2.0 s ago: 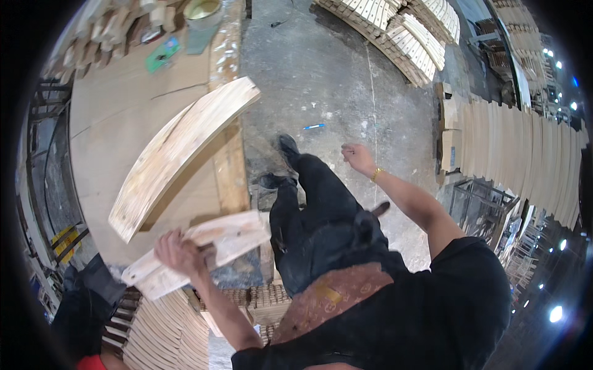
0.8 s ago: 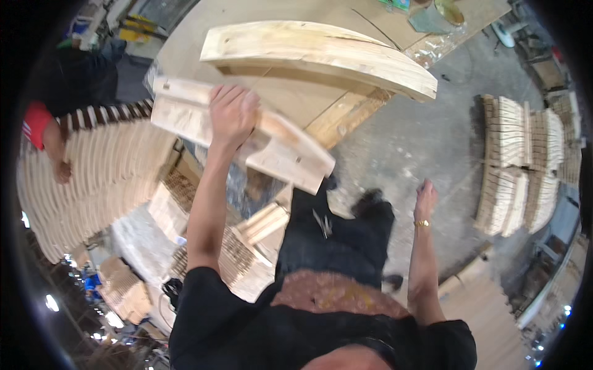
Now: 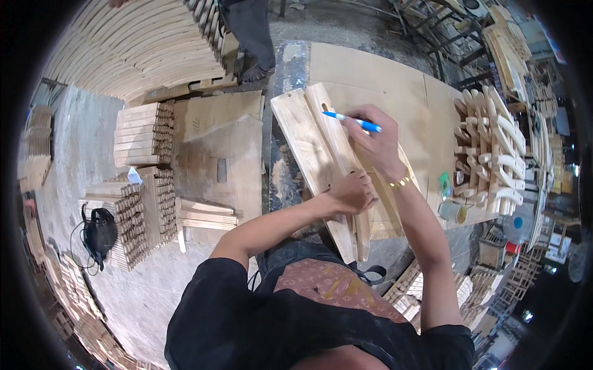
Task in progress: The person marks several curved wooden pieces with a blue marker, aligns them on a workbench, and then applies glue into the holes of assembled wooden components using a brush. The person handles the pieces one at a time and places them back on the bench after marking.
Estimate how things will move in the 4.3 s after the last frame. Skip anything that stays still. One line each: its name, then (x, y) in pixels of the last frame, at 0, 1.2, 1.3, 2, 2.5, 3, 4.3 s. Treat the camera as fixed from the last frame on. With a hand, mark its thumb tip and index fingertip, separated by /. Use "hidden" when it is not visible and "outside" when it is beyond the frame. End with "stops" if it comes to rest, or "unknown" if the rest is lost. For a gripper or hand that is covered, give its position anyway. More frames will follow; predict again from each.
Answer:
blue and white marker pen: (352, 121) (314, 108) (317, 110) (338, 165) (338, 179) (338, 170) (316, 98)
narrow curved wooden piece with slots: (347, 165) (357, 162) (359, 161) (356, 162) (355, 161) (352, 157) (355, 163)
left hand: (373, 201)/(362, 199) (385, 203)/(369, 202) (386, 204)/(369, 203) (378, 199)/(375, 198) (373, 201)/(373, 198) (380, 202)/(374, 201) (384, 203)/(369, 202)
right hand: (349, 121)/(350, 116) (315, 107)/(321, 104) (319, 109)/(324, 106) (347, 164)/(347, 161) (348, 179)/(351, 176) (345, 171)/(349, 167) (315, 98)/(322, 97)

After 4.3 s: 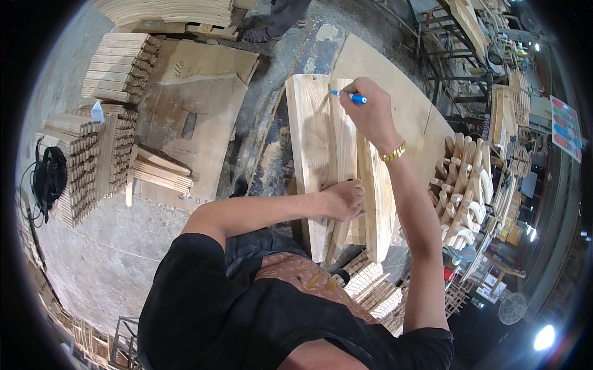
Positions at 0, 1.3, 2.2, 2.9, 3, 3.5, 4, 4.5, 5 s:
blue and white marker pen: (349, 96) (371, 224) (350, 229) (341, 128) (334, 121) (343, 163) (341, 225) (341, 287) (355, 239)
narrow curved wooden piece with slots: (346, 166) (341, 168) (339, 171) (330, 159) (335, 164) (331, 163) (336, 168) (330, 170) (347, 174)
left hand: (363, 214)/(348, 208) (356, 209)/(348, 203) (331, 156)/(341, 161) (330, 150)/(333, 163) (334, 156)/(337, 169) (331, 151)/(332, 158) (330, 152)/(340, 163) (324, 147)/(336, 158) (353, 128)/(364, 129)
right hand: (343, 94)/(351, 95) (350, 223)/(362, 213) (332, 228)/(348, 217) (338, 128)/(343, 126) (330, 120)/(335, 117) (341, 164)/(347, 162) (337, 235)/(343, 232) (340, 286)/(344, 285) (352, 234)/(355, 227)

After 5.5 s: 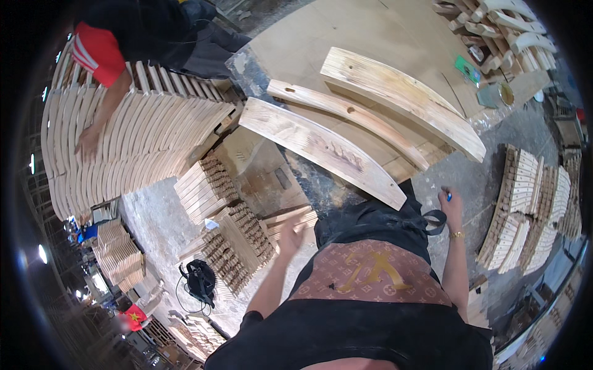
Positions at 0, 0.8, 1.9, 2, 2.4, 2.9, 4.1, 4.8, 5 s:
blue and white marker pen: (448, 195) hidden hidden hidden (483, 159) (351, 237) (380, 121) (376, 136) (380, 136)
narrow curved wooden piece with slots: (352, 112) (352, 112) (352, 112) (352, 112) (352, 112) (352, 112) (351, 109) (341, 121) (345, 120)
left hand: (304, 224)/(300, 215) (336, 243)/(343, 235) (337, 248)/(340, 235) (337, 247)/(341, 235) (336, 248)/(341, 235) (339, 244)/(342, 231) (343, 252)/(344, 233) (242, 103)/(243, 98) (267, 87)/(273, 86)
right hand: (440, 192)/(442, 188) (434, 220)/(436, 215) (428, 210)/(427, 204) (431, 212)/(430, 206) (499, 162)/(502, 148) (377, 240)/(379, 218) (371, 133)/(382, 121) (361, 150)/(361, 125) (365, 148)/(365, 122)

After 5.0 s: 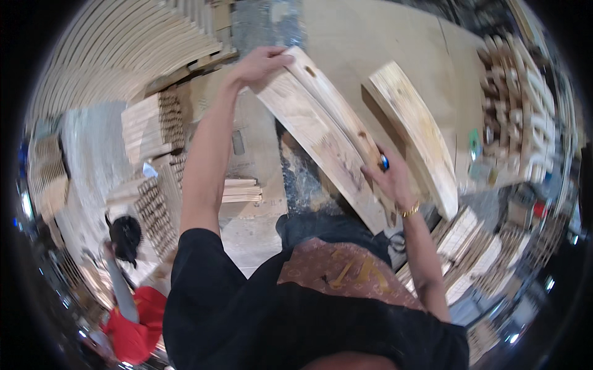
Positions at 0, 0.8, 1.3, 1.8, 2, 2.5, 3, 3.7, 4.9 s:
blue and white marker pen: (384, 163) (390, 177) (390, 183) (394, 187) stops
left hand: (295, 55)/(294, 55) (272, 52)/(275, 54) (274, 57)/(275, 57) (281, 58)/(282, 60) stops
right hand: (365, 166)/(374, 142) (373, 181)/(373, 155) (373, 186)/(374, 159) (377, 189)/(377, 167) stops

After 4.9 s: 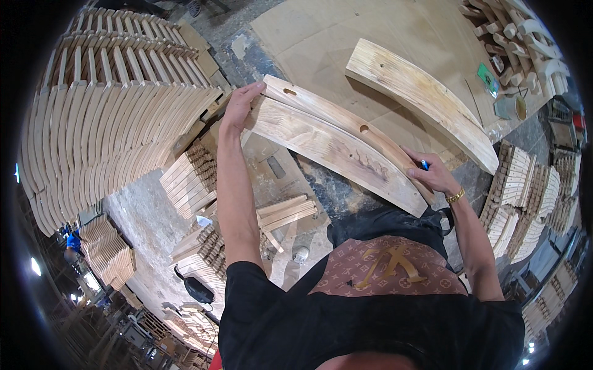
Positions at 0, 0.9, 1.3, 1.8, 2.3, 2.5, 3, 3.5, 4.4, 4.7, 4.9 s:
blue and white marker pen: (424, 165) (425, 165) (425, 166) (421, 165) (449, 158) (498, 120) (485, 133) (487, 135) (495, 158) (492, 166) (491, 165)
narrow curved wooden piece with slots: (360, 128) (361, 127) (361, 127) (359, 128) (384, 119) (441, 74) (437, 95) (439, 96) (433, 98) stops
left hand: (262, 83)/(270, 84) (259, 85)/(270, 83) (260, 84)/(272, 84) (255, 82)/(268, 84) (267, 61)/(276, 62) (322, 17)/(326, 18) (349, 41)/(348, 42) (351, 41)/(350, 43) (325, 34)/(331, 41) stops
right hand: (407, 174)/(403, 148) (407, 173)/(402, 148) (408, 174)/(403, 149) (404, 173)/(398, 146) (434, 170)/(431, 138) (481, 128)/(475, 105) (477, 136)/(467, 119) (478, 142)/(468, 121) (487, 165)/(480, 141) (484, 174)/(481, 148) (481, 174)/(481, 147)

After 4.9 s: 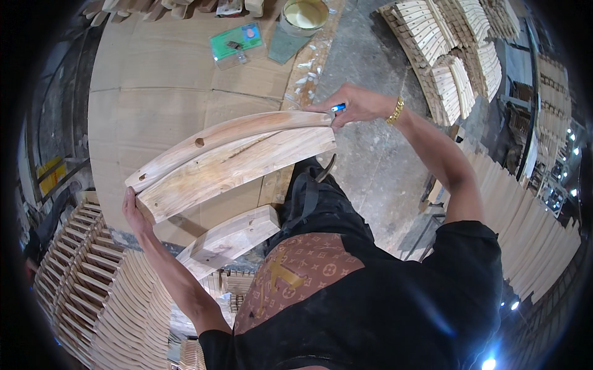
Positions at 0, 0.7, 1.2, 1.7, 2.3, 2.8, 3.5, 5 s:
blue and white marker pen: (338, 107) (340, 111) (355, 128) (356, 130) (359, 129) (360, 130) (361, 137) (365, 128)
left hand: (128, 188)/(136, 181) (132, 189)/(140, 182) (136, 187)/(142, 178) (137, 184)/(144, 175) (138, 182)/(145, 175) (138, 183)/(144, 177) (141, 190)/(145, 181) (139, 185)/(144, 176)
right hand: (335, 131)/(305, 108) (340, 130)/(308, 110) (357, 147)/(325, 109) (347, 149)/(329, 108) (345, 146)/(330, 109) (347, 149)/(331, 108) (351, 152)/(331, 112) (352, 150)/(338, 108)

